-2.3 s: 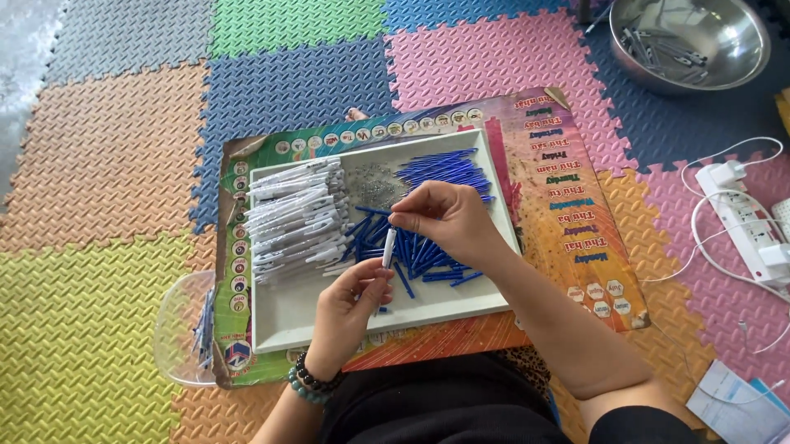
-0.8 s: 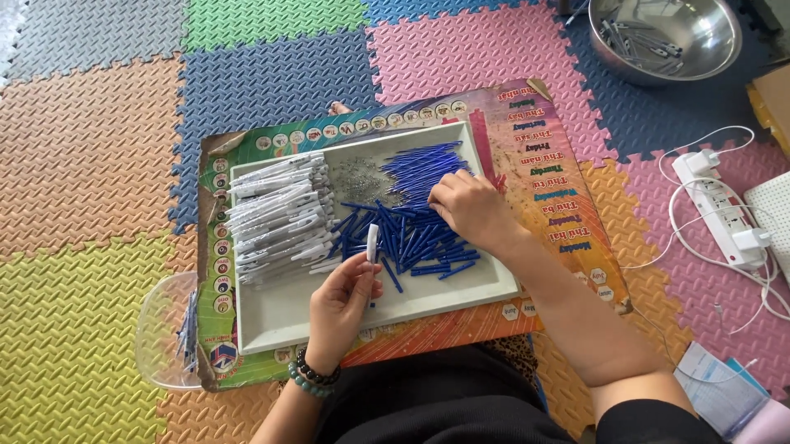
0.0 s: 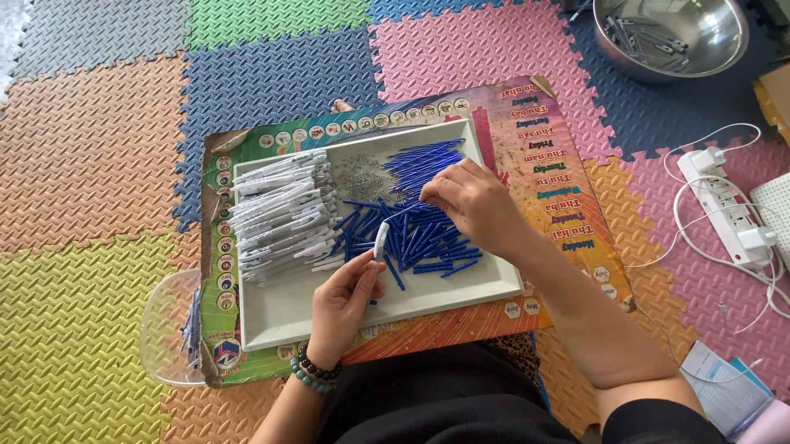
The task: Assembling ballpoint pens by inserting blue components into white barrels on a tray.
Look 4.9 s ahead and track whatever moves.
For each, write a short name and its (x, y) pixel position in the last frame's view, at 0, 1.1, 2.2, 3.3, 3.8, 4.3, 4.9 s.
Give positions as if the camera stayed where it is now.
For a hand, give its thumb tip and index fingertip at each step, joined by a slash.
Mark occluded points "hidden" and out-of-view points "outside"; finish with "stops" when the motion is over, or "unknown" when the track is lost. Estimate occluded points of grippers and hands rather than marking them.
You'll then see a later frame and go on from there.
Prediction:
white pen barrel: (377, 254) (369, 252) (376, 254) (377, 254) (377, 253) (376, 255) (151, 281)
blue pen plunger tube: hidden hidden (391, 199) (387, 215) (384, 218) (384, 220) (145, 255)
left hand: (372, 274)/(373, 250) (367, 272)/(367, 247) (373, 273)/(374, 248) (373, 274)/(374, 250) (370, 274)/(372, 253) (371, 273)/(373, 257) (162, 303)/(151, 292)
right hand: (426, 197)/(421, 194) (406, 210)/(411, 206) (391, 195)/(389, 177) (392, 204)/(388, 196) (388, 214)/(389, 216) (388, 217)/(386, 219) (392, 187)/(388, 184)

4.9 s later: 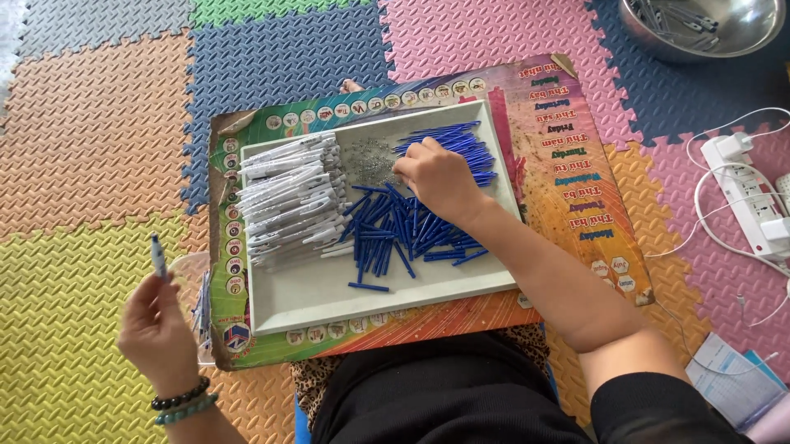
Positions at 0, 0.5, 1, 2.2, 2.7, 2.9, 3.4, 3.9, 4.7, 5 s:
white pen barrel: hidden hidden hidden (373, 246) (383, 248) (385, 250) stops
thin blue ink refill: hidden hidden hidden hidden hidden hidden (445, 189) (425, 197) (427, 202) (430, 196)
left hand: (171, 287)/(161, 276) (279, 252)/(276, 242) (306, 252)/(305, 245) (372, 257)/(372, 239) (382, 261)/(383, 240) (384, 262)/(386, 241) stops
right hand: (403, 173)/(400, 169) (405, 171)/(404, 168) (400, 176)/(403, 172) (385, 194)/(386, 189) (395, 214)/(392, 207) (416, 209)/(408, 205) (472, 180)/(475, 179) (451, 179)/(446, 176) (456, 161)/(440, 171) (469, 153)/(447, 162)

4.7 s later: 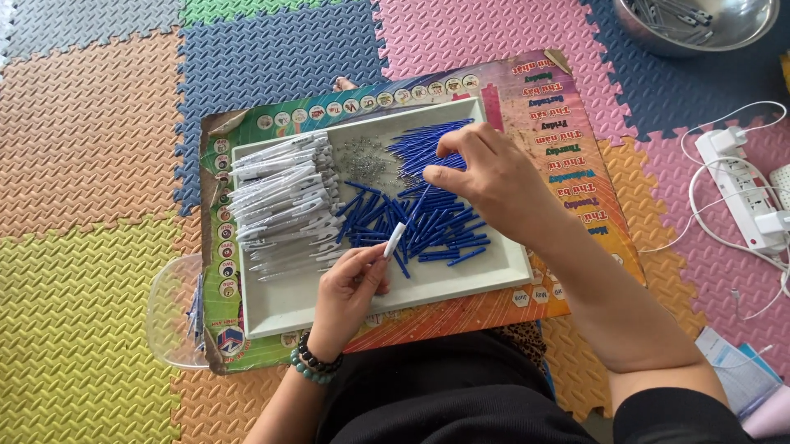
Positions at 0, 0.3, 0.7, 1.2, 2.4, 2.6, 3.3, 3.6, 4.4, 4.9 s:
white pen barrel: (388, 252) (384, 250) (383, 253) (367, 247) (379, 249) stops
thin blue ink refill: (418, 201) (422, 194) (398, 221) (375, 212) hidden hidden hidden hidden hidden hidden
blue pen plunger tube: hidden hidden hidden hidden (393, 187) (392, 206) (406, 199) (407, 197) (403, 210) (394, 216)
left hand: (382, 262)/(388, 241) (379, 262)/(385, 241) (378, 264)/(384, 243) (362, 260)/(368, 241) (373, 262)/(378, 242) (369, 262)/(373, 242) (375, 266)/(381, 245) stops
right hand: (448, 159)/(431, 169) (460, 150)/(438, 160) (406, 196)/(387, 205) (398, 216)/(409, 211) (398, 191)/(388, 171) (399, 206)/(386, 196) (404, 199)/(402, 185) (406, 198)/(397, 178) (411, 200)/(412, 192) (402, 216)/(393, 213)

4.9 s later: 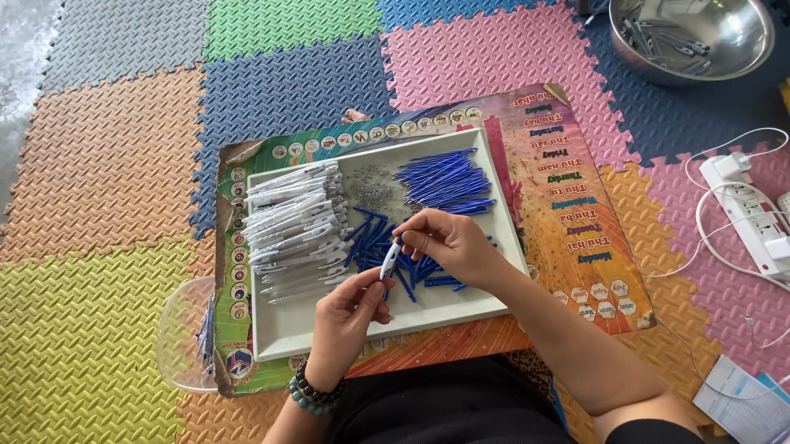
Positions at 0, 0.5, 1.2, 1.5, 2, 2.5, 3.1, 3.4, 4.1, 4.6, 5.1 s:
white pen barrel: (384, 271) (380, 273) (162, 320) hidden hidden hidden hidden hidden hidden hidden hidden
white pen barrel: hidden hidden hidden hidden hidden (312, 252) (380, 296) (388, 298) (346, 292) (348, 290) (365, 288)
blue pen plunger tube: (399, 241) (395, 244) (169, 292) hidden hidden hidden hidden hidden hidden hidden hidden
left hand: (380, 293)/(386, 273) (377, 293)/(383, 274) (158, 335)/(155, 324) (211, 293)/(202, 283) (283, 271)/(285, 263) (304, 276)/(298, 258) (386, 296)/(384, 270) (396, 302)/(396, 277) (347, 287)/(345, 255) (350, 292)/(339, 253) (365, 291)/(361, 258)
right hand: (407, 240)/(398, 237) (399, 247)/(396, 246) (405, 208)/(398, 200) (406, 211)/(406, 208) (418, 205)/(422, 200) (418, 206)/(408, 188) (404, 269)/(402, 256) (403, 276)/(405, 265) (456, 209)/(451, 201) (465, 200)/(465, 198) (463, 209)/(460, 205)

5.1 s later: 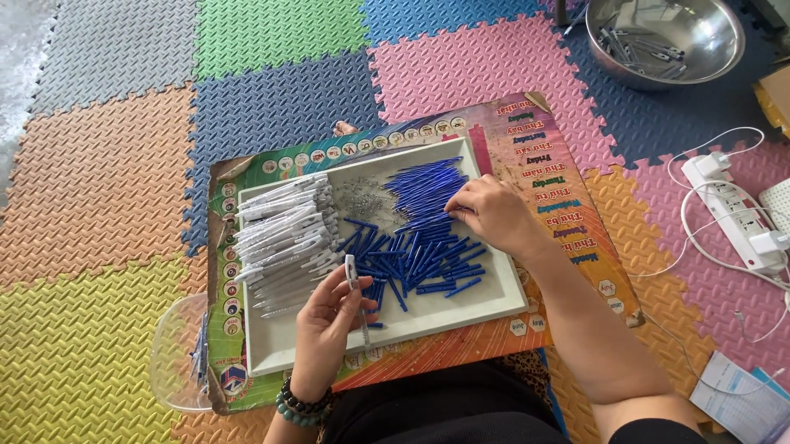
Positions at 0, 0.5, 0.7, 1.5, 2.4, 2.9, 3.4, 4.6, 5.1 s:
white pen barrel: (357, 294) (370, 284) (368, 283) (375, 285) (378, 288) (379, 285) (375, 289) (357, 308) (384, 303)
thin blue ink refill: (427, 222) (410, 225) (410, 226) (409, 236) (407, 235) (407, 234) (399, 222) hidden hidden
left hand: (357, 297)/(352, 264) (369, 296)/(369, 267) (368, 296)/(370, 268) (373, 298)/(377, 274) (376, 303)/(380, 278) (375, 303)/(380, 272) (369, 289)/(373, 256) (359, 310)/(335, 260) (387, 311)/(382, 265)
right hand: (452, 213)/(449, 209) (440, 213)/(429, 208) (441, 215)/(430, 210) (433, 221)/(426, 214) (426, 213)/(425, 206) (427, 213)/(427, 206) (408, 196)/(414, 188) (412, 268)/(394, 243) (397, 238)/(398, 210)

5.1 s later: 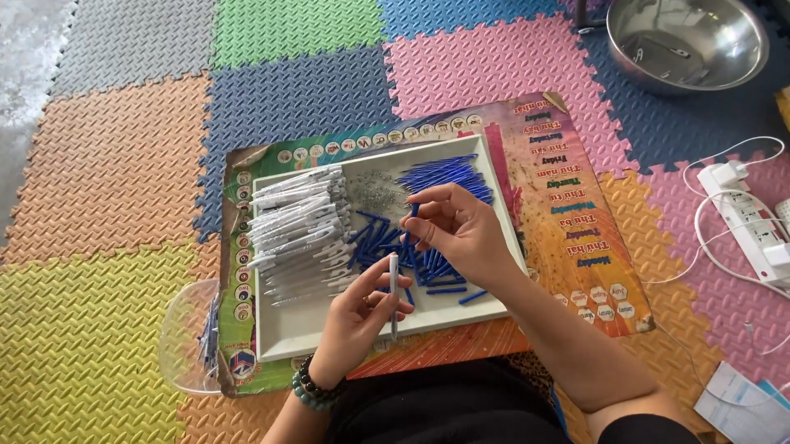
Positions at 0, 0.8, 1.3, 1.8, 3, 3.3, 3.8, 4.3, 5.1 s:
white pen barrel: (394, 294) (388, 279) (388, 281) (385, 278) (262, 274) (189, 318) hidden hidden hidden
white pen barrel: hidden hidden hidden hidden hidden hidden hidden (347, 275) (379, 289)
blue pen plunger tube: (411, 222) (408, 239) (411, 240) (405, 252) (229, 288) (194, 295) hidden hidden hidden
left hand: (396, 301)/(393, 257) (387, 294)/(395, 263) (384, 296)/(398, 271) (380, 296)/(393, 270) (265, 298)/(260, 271) (189, 332)/(186, 315) (314, 295)/(314, 285) (344, 302)/(343, 280) (377, 309)/(379, 286)
right hand: (410, 230)/(412, 202) (415, 230)/(413, 226) (422, 229)/(413, 226) (413, 251)/(403, 246) (426, 212)/(418, 202) (400, 207)/(402, 204) (410, 212)/(413, 206) (396, 231)/(389, 217) (420, 246)/(407, 235)

